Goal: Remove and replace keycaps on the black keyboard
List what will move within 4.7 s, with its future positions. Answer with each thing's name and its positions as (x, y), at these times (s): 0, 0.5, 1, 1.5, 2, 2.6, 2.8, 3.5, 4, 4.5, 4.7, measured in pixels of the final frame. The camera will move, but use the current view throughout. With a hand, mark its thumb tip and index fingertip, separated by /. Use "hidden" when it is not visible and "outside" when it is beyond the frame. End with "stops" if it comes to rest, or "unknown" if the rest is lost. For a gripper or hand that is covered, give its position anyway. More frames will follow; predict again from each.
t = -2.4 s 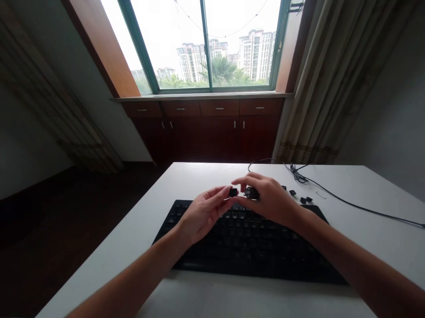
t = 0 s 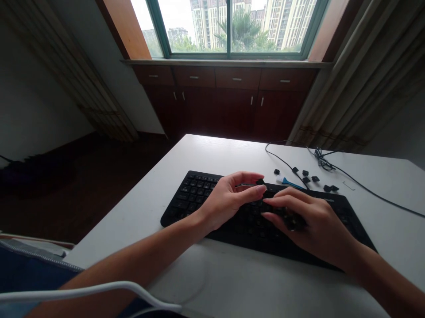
black-handled screwdriver: (294, 221) (303, 208) (303, 212) (302, 211) (302, 211) (303, 211) (303, 211) (297, 216) (297, 216) (290, 251) (295, 253)
left hand: (265, 189)/(264, 177) (269, 192)/(269, 181) (270, 194)/(268, 180) (269, 193)/(268, 180) (270, 193)/(267, 180) (269, 188)/(268, 181) (269, 189)/(268, 181) (267, 189)/(265, 183) (262, 186)/(264, 180) stops
right hand: (271, 216)/(264, 205) (278, 200)/(277, 205) (274, 207)/(273, 191) (275, 207)/(273, 191) (275, 207)/(272, 191) (275, 206)/(272, 191) (275, 206)/(272, 191) (289, 206)/(270, 191) (280, 206)/(267, 191) (273, 236)/(264, 235) (281, 239)/(273, 246)

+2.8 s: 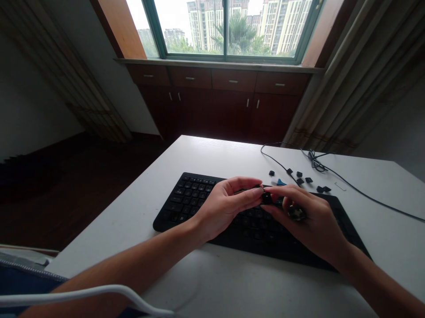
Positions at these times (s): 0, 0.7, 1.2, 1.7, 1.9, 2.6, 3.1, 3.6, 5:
black-handled screwdriver: (296, 212) (291, 217) (291, 217) (284, 253) (289, 255) (286, 250) (285, 253) (285, 247) (324, 212)
left hand: (263, 190)/(263, 182) (262, 191)/(259, 185) (256, 188)/(258, 181) (254, 184)/(254, 177) (256, 185)/(256, 178) (259, 188)/(258, 180) (260, 189)/(259, 182) (261, 189)/(259, 182) (255, 182)/(255, 175)
right hand: (269, 208)/(266, 193) (283, 207)/(264, 193) (274, 208)/(261, 193) (267, 238)/(258, 237) (275, 241)/(267, 248) (271, 243)/(265, 247) (275, 247)/(265, 251) (274, 244)/(258, 240) (283, 198)/(307, 243)

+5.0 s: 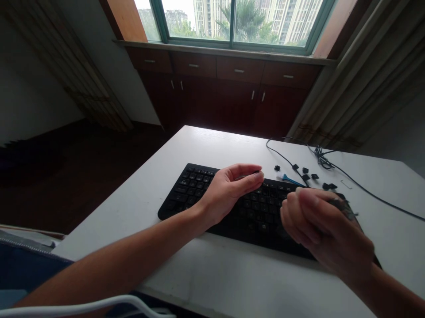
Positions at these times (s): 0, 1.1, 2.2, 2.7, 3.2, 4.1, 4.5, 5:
black-handled screwdriver: (343, 208) (281, 215) (313, 178) (301, 180) (335, 166) (296, 194) (301, 188) (282, 199)
black keycap: hidden hidden (263, 177) (265, 181) (258, 169) (268, 179) (275, 174) (264, 182)
left hand: (264, 176)/(262, 169) (263, 173)/(259, 167) (270, 186)/(266, 172) (273, 190)/(267, 179) (263, 173)/(261, 162) (266, 178)/(269, 171) stops
right hand: (298, 192)/(320, 238) (245, 212)/(276, 232) (290, 163)/(281, 168) (279, 171)/(267, 171) (311, 153)/(298, 152) (272, 191)/(269, 174) (276, 183)/(274, 171) (272, 198)/(261, 189)

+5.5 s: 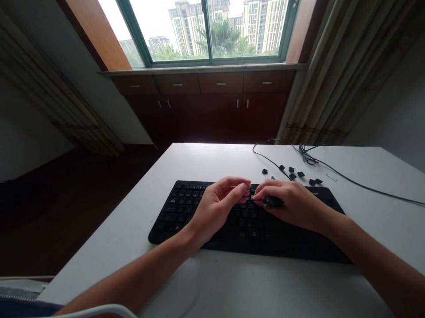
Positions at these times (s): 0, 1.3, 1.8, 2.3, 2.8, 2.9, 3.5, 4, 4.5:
black-handled screwdriver: (272, 202) (261, 172) (256, 178) (279, 147) (300, 164) (299, 165) (264, 181) (263, 177) (266, 186)
black keycap: (292, 176) (292, 176) (292, 176) (293, 176) (294, 176) (293, 175) (274, 178) (249, 182) hidden
left hand: (248, 185)/(252, 183) (237, 176)/(242, 173) (236, 176)/(237, 172) (237, 177)/(238, 171) (238, 179)/(239, 173) (238, 179)/(240, 174) (249, 188)/(249, 179) (245, 184)/(245, 175) (245, 184)/(248, 177)
right hand: (263, 205)/(255, 202) (237, 163)/(253, 184) (235, 174)/(248, 192) (259, 151)/(269, 169) (298, 180)/(292, 175) (297, 179)/(292, 176) (265, 187)/(267, 185) (252, 187)/(248, 181) (263, 198)/(265, 191)

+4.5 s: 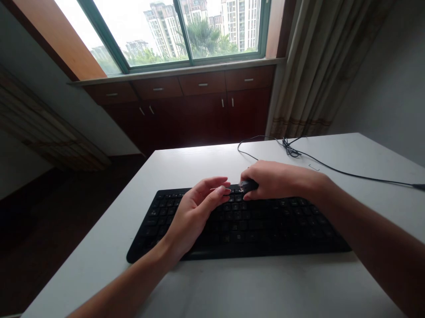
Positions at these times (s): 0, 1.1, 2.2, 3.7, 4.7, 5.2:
black-handled screwdriver: (248, 185) (251, 181) (250, 186) (250, 179) (248, 186) (249, 175)
left hand: (223, 187)/(227, 179) (228, 192)/(231, 187) (227, 193)/(231, 188) (222, 185)/(224, 181) (227, 191)/(230, 189) (237, 204)/(236, 191)

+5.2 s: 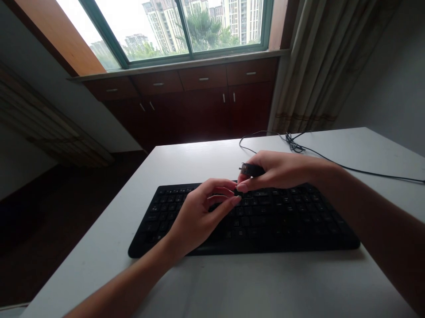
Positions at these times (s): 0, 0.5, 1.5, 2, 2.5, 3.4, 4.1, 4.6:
black-handled screwdriver: (252, 170) (248, 173) (251, 183) (256, 182) (257, 181) (257, 182) (270, 149) (253, 175)
black keycap: (238, 193) (232, 186) hidden hidden hidden hidden hidden hidden
thin bent metal wire: (219, 197) (216, 188) (218, 190) (214, 191) (214, 191) (215, 192) hidden hidden
left hand: (239, 200)/(238, 187) (230, 189)/(225, 188) (232, 188)/(231, 189) (231, 189)/(231, 188) (231, 188)/(231, 189) (231, 189)/(232, 189) (221, 182)/(220, 174) (221, 180)/(218, 172)
right hand: (242, 190)/(245, 189) (239, 192)/(235, 185) (251, 195)/(256, 190) (251, 197)/(259, 193) (250, 197)/(261, 194) (251, 196)/(260, 194) (238, 146)/(266, 172) (224, 171)/(246, 195)

